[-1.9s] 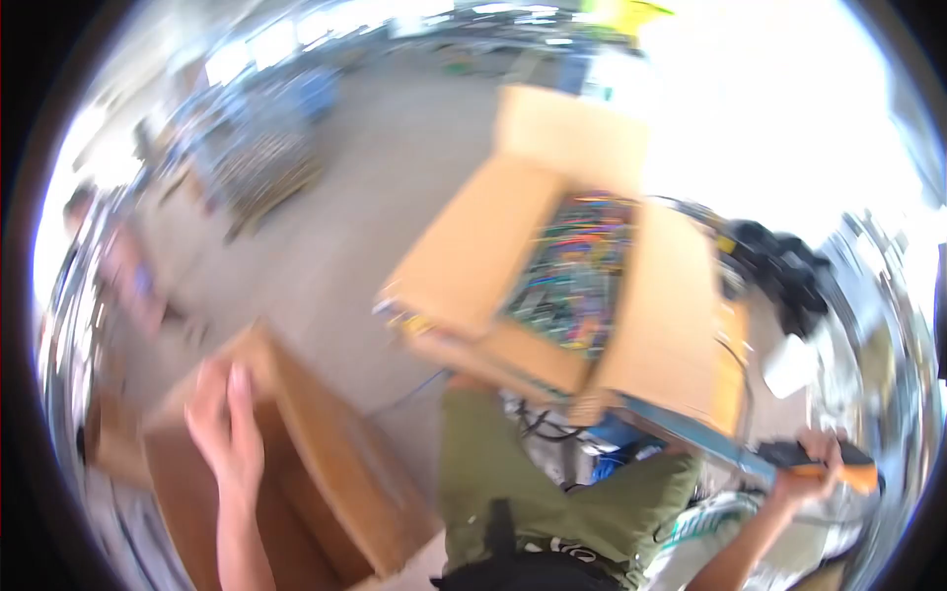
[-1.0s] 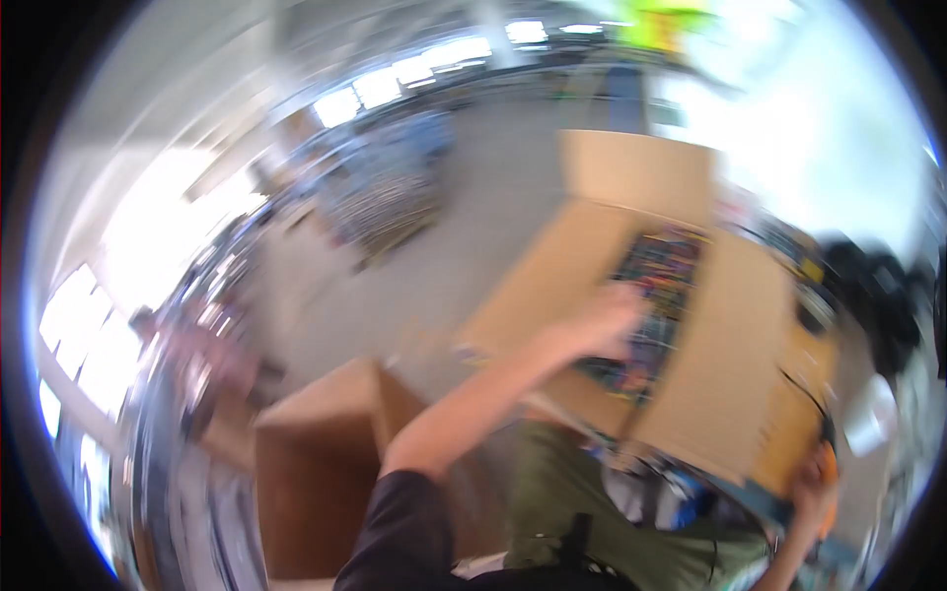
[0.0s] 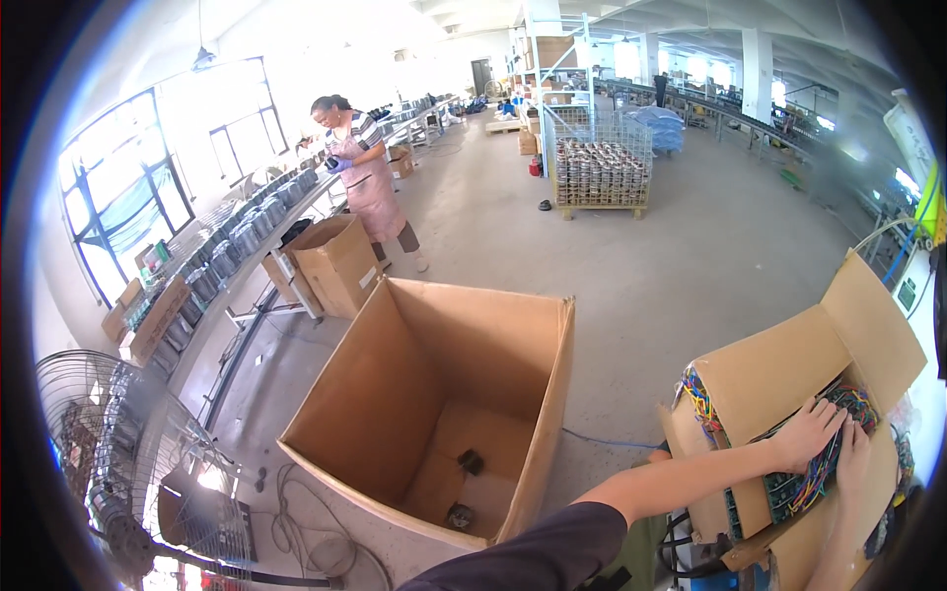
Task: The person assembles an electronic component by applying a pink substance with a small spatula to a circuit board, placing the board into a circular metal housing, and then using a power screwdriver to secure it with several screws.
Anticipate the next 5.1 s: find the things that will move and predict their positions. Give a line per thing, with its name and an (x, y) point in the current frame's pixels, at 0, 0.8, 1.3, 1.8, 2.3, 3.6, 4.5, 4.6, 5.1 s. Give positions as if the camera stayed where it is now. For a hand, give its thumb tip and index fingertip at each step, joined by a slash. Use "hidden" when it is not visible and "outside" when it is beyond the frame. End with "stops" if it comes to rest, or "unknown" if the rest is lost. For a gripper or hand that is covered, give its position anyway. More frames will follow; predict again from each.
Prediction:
circuit board with colored wires and metal heatsink: hidden hidden (829, 445) (830, 441) (829, 439) outside outside outside hidden
left hand: (805, 463)/(840, 408) (813, 470)/(847, 418) (811, 466)/(847, 404) (813, 465)/(845, 403) (814, 460)/(842, 404) outside unknown
right hand: (854, 420)/(853, 420) (851, 427)/(839, 429) stops

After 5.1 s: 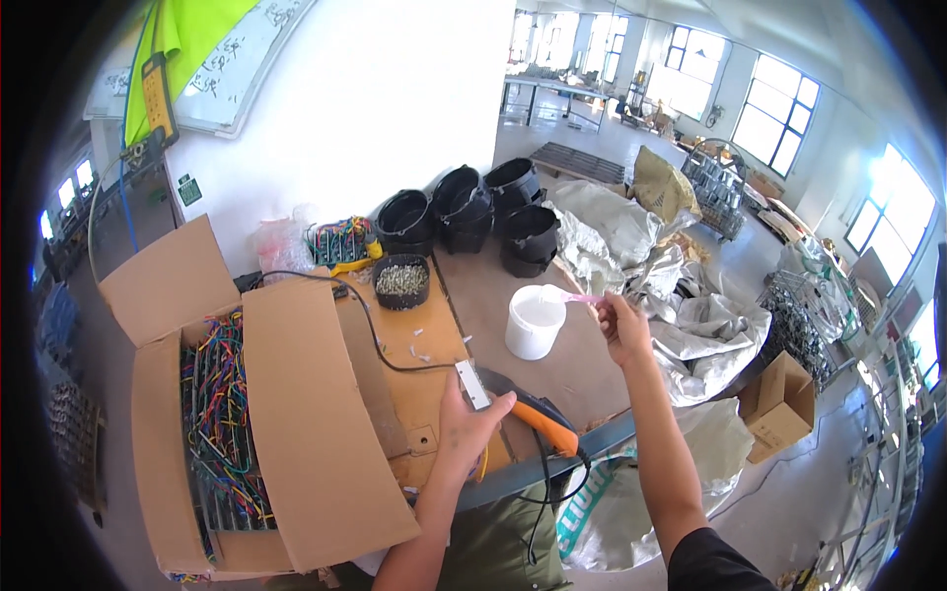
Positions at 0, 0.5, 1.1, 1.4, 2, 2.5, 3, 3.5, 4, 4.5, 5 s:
circuit board with colored wires and metal heatsink: (473, 384) (468, 394) (481, 418) (469, 449) (462, 457) (473, 472) (464, 456) (461, 460) (462, 488) (471, 554) (468, 558)
small pink spatula: (577, 297) (567, 290) (539, 399) (508, 445) (500, 476) (512, 406) (563, 309) stops
round black metal housing: hidden hidden hidden hidden hidden hidden hidden (654, 487) (648, 473) (676, 490) (457, 444)
left hand: (513, 395)/(484, 368) (507, 403)/(479, 379) (516, 441)/(487, 391) (500, 474)/(471, 416) (498, 479)/(464, 425) (501, 498)/(474, 438) (503, 477)/(471, 430) (498, 484)/(467, 433) (505, 514)/(463, 457) (518, 584)/(476, 525) (527, 588)/(466, 515)
right hand: (609, 294)/(604, 301) (596, 308)/(590, 305) (576, 388)/(569, 383) (547, 424)/(542, 419) (541, 463)/(537, 461) (558, 394)/(552, 393) (595, 291)/(605, 304) (655, 504)/(657, 501) (633, 474)/(631, 468) (675, 509)/(683, 497) (514, 504)/(513, 484)

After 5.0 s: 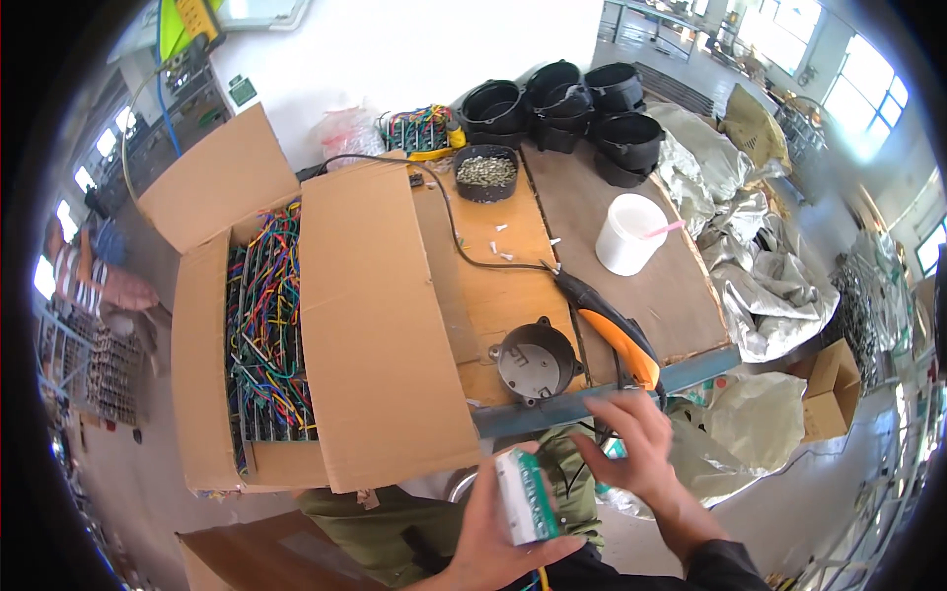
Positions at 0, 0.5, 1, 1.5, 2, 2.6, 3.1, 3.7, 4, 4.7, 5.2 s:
circuit board with colored wires and metal heatsink: (530, 496) (565, 414) (591, 427) (564, 457) (547, 448) (536, 427) (515, 423) (556, 471) (572, 461) (567, 340) (532, 362)
left hand: (583, 539)/(537, 445) (611, 414)/(562, 385) (600, 505)/(568, 443) (577, 507)/(526, 430) (566, 507)/(494, 431) (553, 477)/(473, 424) (566, 474)/(492, 433) (577, 522)/(499, 464) (583, 511)/(519, 448) (577, 405)/(493, 364) (559, 400)/(487, 340)
right hand: (584, 436)/(592, 414) (586, 464)/(607, 450) (644, 403)/(634, 394) (601, 401)/(586, 402) (588, 432)/(596, 414) (599, 448)/(612, 445) (582, 443)/(556, 432) (576, 432)/(542, 408) (659, 447)/(623, 457) (609, 326)/(608, 322) (539, 344)/(541, 334)

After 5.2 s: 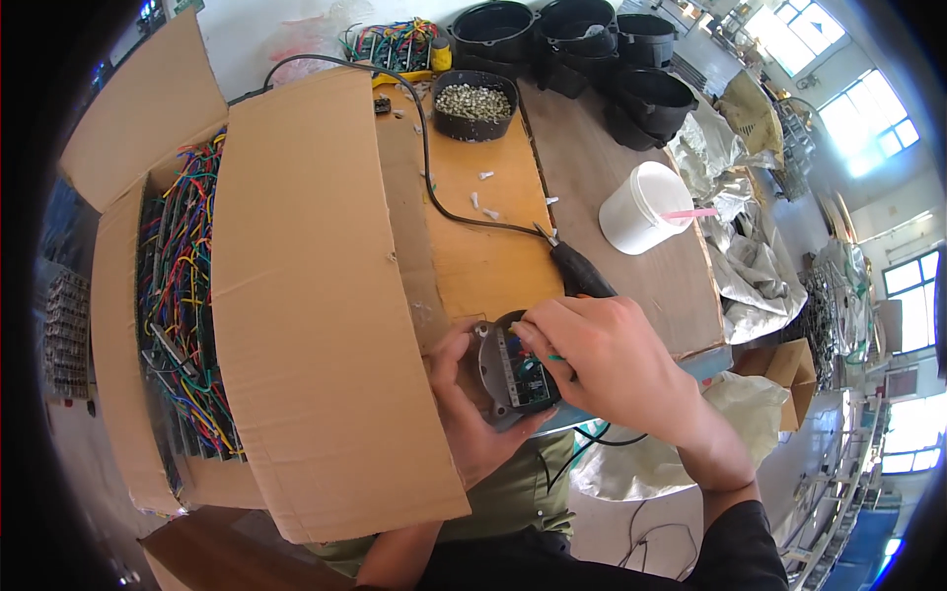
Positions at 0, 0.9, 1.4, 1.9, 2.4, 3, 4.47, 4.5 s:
black and orange power screwdriver: (589, 284) (589, 284) (589, 284) (599, 321) (777, 398) (753, 453) (738, 458) (741, 461)
left hand: (550, 408)/(468, 335) (548, 423)/(476, 353) (484, 87)/(474, 88) (470, 91)/(466, 87) (509, 27)/(505, 54) (532, 461)/(551, 464) (527, 465)/(557, 445) (528, 468)/(559, 447)
right hand: (539, 349)/(545, 337) (525, 390)/(534, 342) (612, 315)/(588, 321) (609, 288)/(570, 281) (791, 393)/(795, 337) (777, 469)/(774, 367) (791, 474)/(794, 367) (792, 479)/(797, 370)

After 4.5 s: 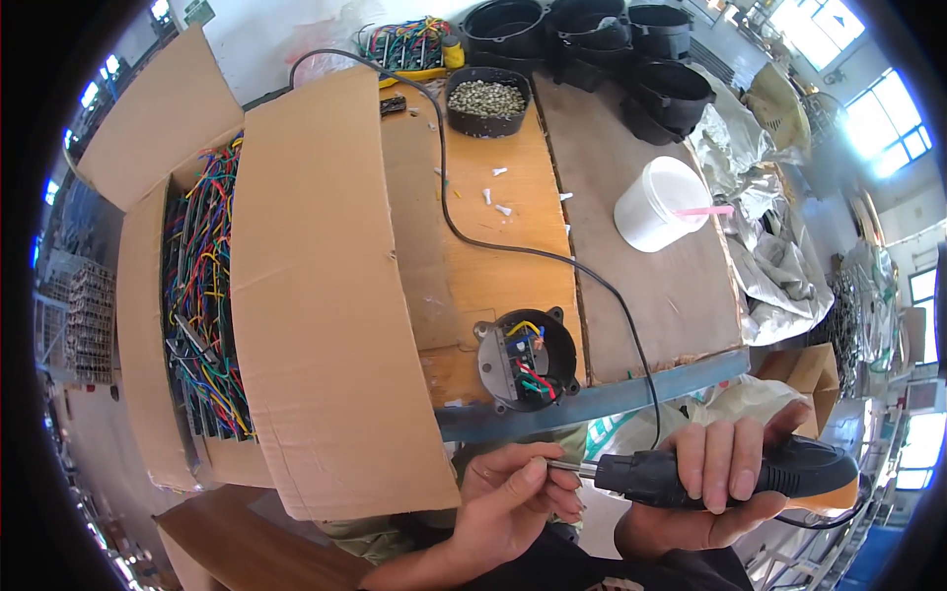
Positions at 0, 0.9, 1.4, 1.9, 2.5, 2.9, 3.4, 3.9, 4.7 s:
black and orange power screwdriver: (735, 476) (764, 425) (655, 319) (640, 304) (632, 330) (636, 339) (643, 346) (623, 325) (698, 325)
round black metal housing: (525, 361) (525, 361) (523, 354) (513, 357) (504, 366) (500, 381) (500, 388) (494, 386) (534, 361)
small silver screw: (550, 464) (584, 412) hidden hidden hidden hidden hidden hidden hidden
left hand: (523, 464)/(554, 445) (563, 460)/(533, 428) (546, 414)/(532, 391) (536, 406)/(531, 388) (535, 421)/(507, 389) (568, 438)/(546, 399) (566, 434)/(548, 431) (571, 445)/(556, 430) (500, 431)/(522, 430)
right hand: (784, 501)/(803, 383) (835, 428)/(840, 351) (523, 365)/(560, 233) (500, 345)/(512, 252) (487, 348)/(499, 296) (475, 352)/(494, 296) (478, 344)/(503, 291) (477, 347)/(484, 286) (568, 351)/(585, 274)

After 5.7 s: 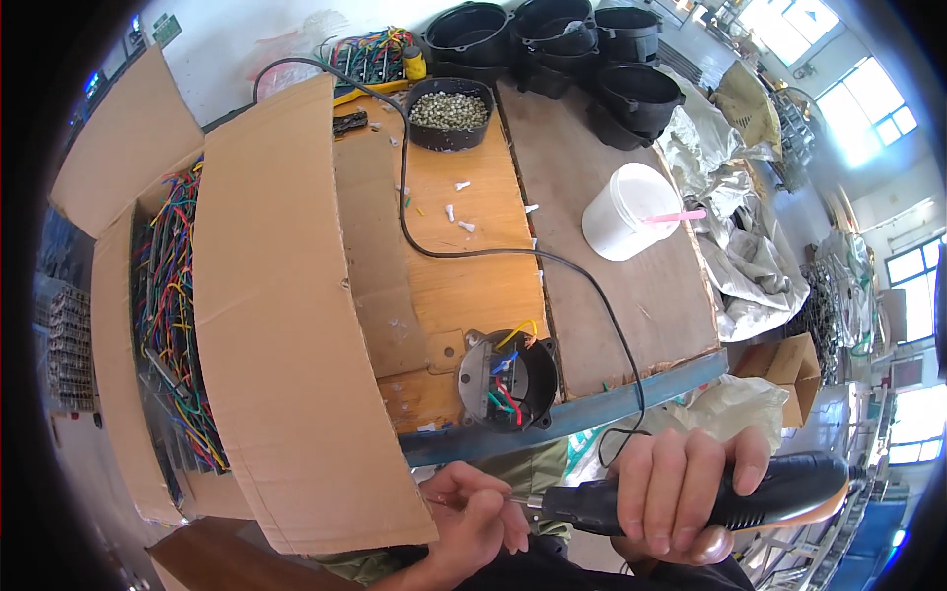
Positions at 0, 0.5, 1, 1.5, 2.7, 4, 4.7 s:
black and orange power screwdriver: (710, 498) (680, 439) (635, 389) (586, 427) (619, 437) (706, 354) (663, 316)
left hand: (500, 485)/(506, 478) (503, 446)/(450, 418) (524, 421)/(449, 365) (506, 407)/(455, 366) (520, 410)/(455, 364) (532, 410)/(469, 361) (537, 416)/(476, 366)
right hand: (703, 542)/(756, 469) (521, 447)/(561, 363) (467, 404)/(484, 338) (469, 427)/(469, 382) (484, 433)/(499, 392) (563, 382)/(588, 279) (582, 323)/(600, 236)

